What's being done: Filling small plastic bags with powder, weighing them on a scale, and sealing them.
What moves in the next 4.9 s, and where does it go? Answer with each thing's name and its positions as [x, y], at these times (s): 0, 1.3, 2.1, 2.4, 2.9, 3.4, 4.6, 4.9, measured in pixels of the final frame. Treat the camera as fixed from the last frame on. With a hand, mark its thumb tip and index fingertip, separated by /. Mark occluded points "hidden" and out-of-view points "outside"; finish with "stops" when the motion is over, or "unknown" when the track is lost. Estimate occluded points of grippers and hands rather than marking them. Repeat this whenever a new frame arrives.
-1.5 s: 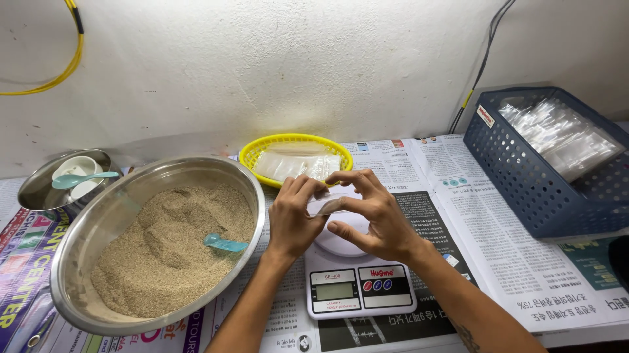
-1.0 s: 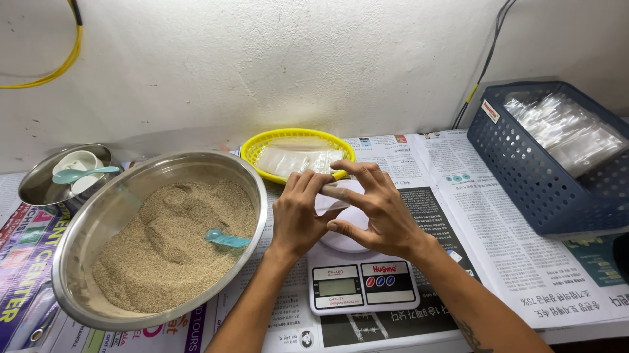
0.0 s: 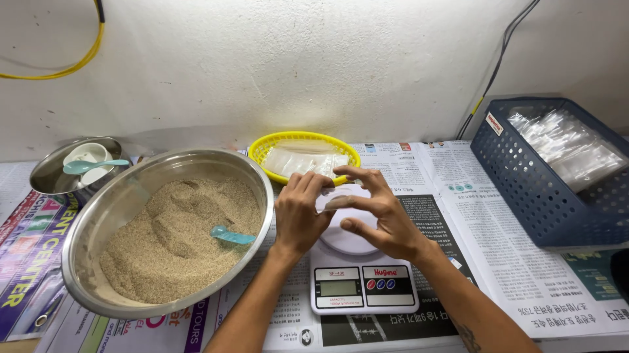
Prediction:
small clear plastic bag: [332, 200] [115, 206] [111, 208] [111, 212] [136, 202] [145, 204] stops
light blue measuring scoop: [232, 235] [216, 228] [170, 261] [195, 234] [229, 168] [199, 230] [187, 212] [203, 176]
left hand: [338, 198]/[332, 188] [135, 200]/[115, 207] [138, 205]/[117, 208] [137, 204]/[111, 206] [155, 210]/[135, 207] [159, 213]/[142, 211] [150, 216]/[138, 208] [146, 216]/[136, 209]
right hand: [338, 224]/[326, 208] [237, 213]/[237, 212] [184, 230]/[182, 242] [214, 218]/[221, 222] [245, 157]/[244, 158] [225, 220]/[217, 226] [204, 194]/[200, 198] [218, 158]/[212, 158]

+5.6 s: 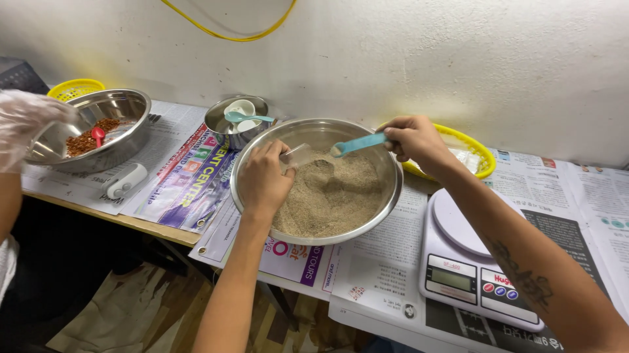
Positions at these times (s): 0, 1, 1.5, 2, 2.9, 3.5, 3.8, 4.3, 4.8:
small clear plastic bag: [293, 156] [298, 159] [299, 161] [300, 162] [299, 161] [284, 152] [342, 153] [371, 138] [322, 158]
light blue measuring scoop: [359, 144] [338, 166] [363, 141] [356, 142] [305, 161] [342, 201] [354, 211] stops
left hand: [294, 169]/[288, 160] [301, 173]/[290, 163] [302, 175]/[291, 165] [304, 176]/[292, 166] [311, 170]/[300, 165] [288, 139]/[307, 148] [347, 139]/[372, 141] [386, 167]/[381, 158] [303, 170]/[308, 165]
right hand: [385, 131]/[378, 131] [348, 156]/[343, 155] [389, 135]/[382, 135] [386, 137]/[379, 136] [335, 153]/[326, 161] [362, 202]/[361, 198] [375, 180]/[373, 171] [383, 168]/[386, 169] [372, 208]/[379, 209]

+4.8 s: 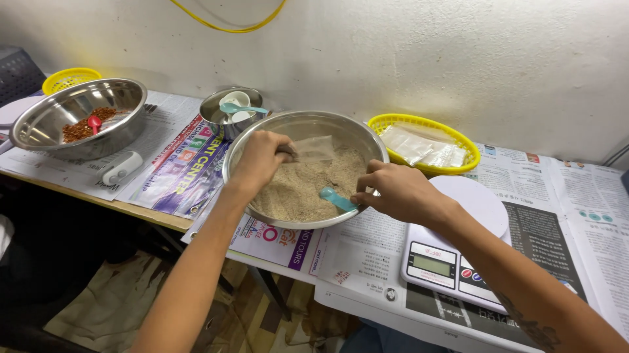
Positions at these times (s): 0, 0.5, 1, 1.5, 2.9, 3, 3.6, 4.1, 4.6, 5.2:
small clear plastic bag: [312, 150] [298, 160] [290, 155] [287, 160] [301, 121] [316, 122] [504, 153] [469, 182] [463, 187] [461, 187]
light blue measuring scoop: [337, 200] [330, 197] [331, 197] [334, 197] [353, 183] stops
left hand: [293, 162]/[297, 156] [278, 148]/[281, 148] [264, 152]/[270, 150] [254, 152]/[265, 151] [311, 148]/[304, 132] [320, 149]/[314, 134] [482, 172]/[451, 128] [472, 178]/[457, 154] [454, 207]/[449, 190] [464, 200]/[456, 187]
right hand: [357, 198]/[364, 199] [343, 211]/[351, 211] [346, 209]/[348, 206] [336, 213]/[344, 199] [370, 164]/[372, 156] [363, 157]/[364, 145] [510, 156]/[513, 147] [471, 192]/[471, 185] [461, 205]/[469, 198] [463, 198]/[469, 192]

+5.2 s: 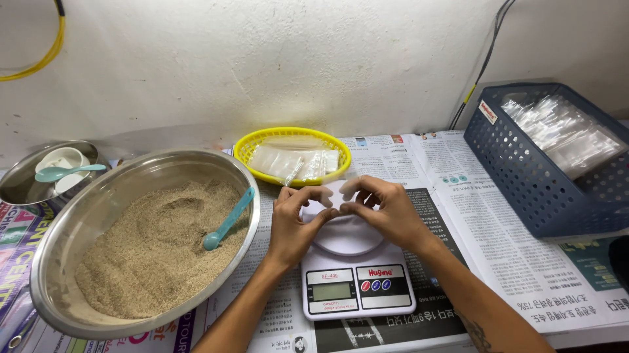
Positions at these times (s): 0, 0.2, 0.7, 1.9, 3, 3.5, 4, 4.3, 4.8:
small clear plastic bag: [334, 196] [334, 193] [333, 193] [334, 195] [383, 187] [589, 113] [549, 147] [557, 147] hidden
left hand: [340, 208]/[330, 197] [341, 209]/[331, 199] [339, 213]/[333, 206] [335, 204]/[331, 205] [329, 199]/[318, 220] [546, 143]/[540, 142] [533, 164]/[526, 159] [530, 182]/[527, 159] [531, 170]/[528, 157]
right hand: [339, 207]/[343, 198] [345, 200]/[344, 196] [339, 214]/[339, 204] [343, 201]/[342, 198] [389, 185]/[390, 191] [593, 124]/[602, 124] [547, 167]/[542, 170] [553, 171]/[548, 177] [605, 138]/[610, 133]

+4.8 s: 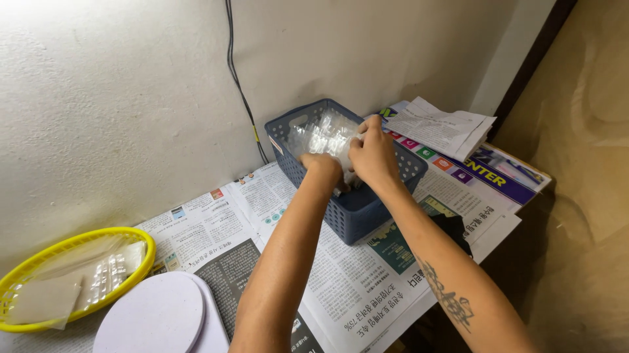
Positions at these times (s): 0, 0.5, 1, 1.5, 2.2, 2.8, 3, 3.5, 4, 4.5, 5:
small clear plastic bag: hidden hidden hidden hidden hidden [98, 275] [101, 267] [136, 289] [89, 328] [94, 327] [99, 331]
left hand: [331, 180]/[331, 165] [337, 182]/[331, 165] [283, 172]/[279, 150] [61, 325]/[12, 292] outside/[26, 324] outside/[31, 324] outside/[19, 324] [90, 315]/[63, 295] [74, 308]/[69, 307] [86, 317]/[75, 301] [85, 311]/[89, 309]
right hand: [357, 140]/[361, 133] [359, 134]/[362, 128] [357, 123]/[359, 117] [167, 230]/[162, 233] [89, 288]/[95, 261] [92, 267]/[95, 251] [80, 248]/[79, 241] [123, 260]/[128, 258] [96, 300]/[100, 295] [90, 305]/[109, 302] [95, 303]/[106, 307]

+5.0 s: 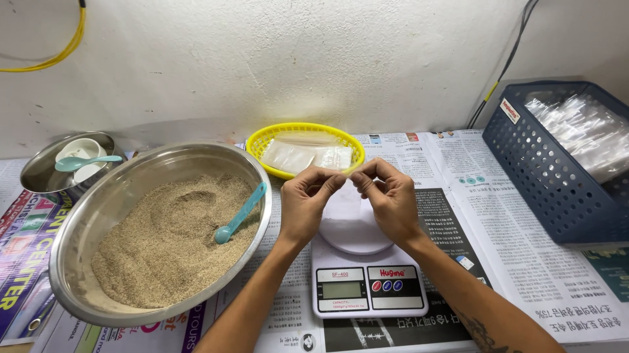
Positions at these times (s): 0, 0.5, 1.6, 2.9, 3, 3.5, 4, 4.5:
small clear plastic bag: [346, 193] [345, 195] [351, 192] [344, 174] [344, 183] [318, 183] [326, 184] [328, 185]
left hand: [348, 173]/[346, 174] [349, 181]/[339, 182] [356, 182]/[354, 183] [360, 187]/[346, 170] [356, 181]/[349, 167] [349, 177]/[335, 184] [344, 179]/[325, 174] [352, 181]/[332, 173]
right hand: [352, 172]/[353, 179] [349, 174]/[348, 181] [357, 166]/[357, 177] [353, 173]/[353, 181] [352, 172]/[349, 182] [336, 184]/[339, 180] [354, 184]/[348, 180] [369, 180]/[342, 187]

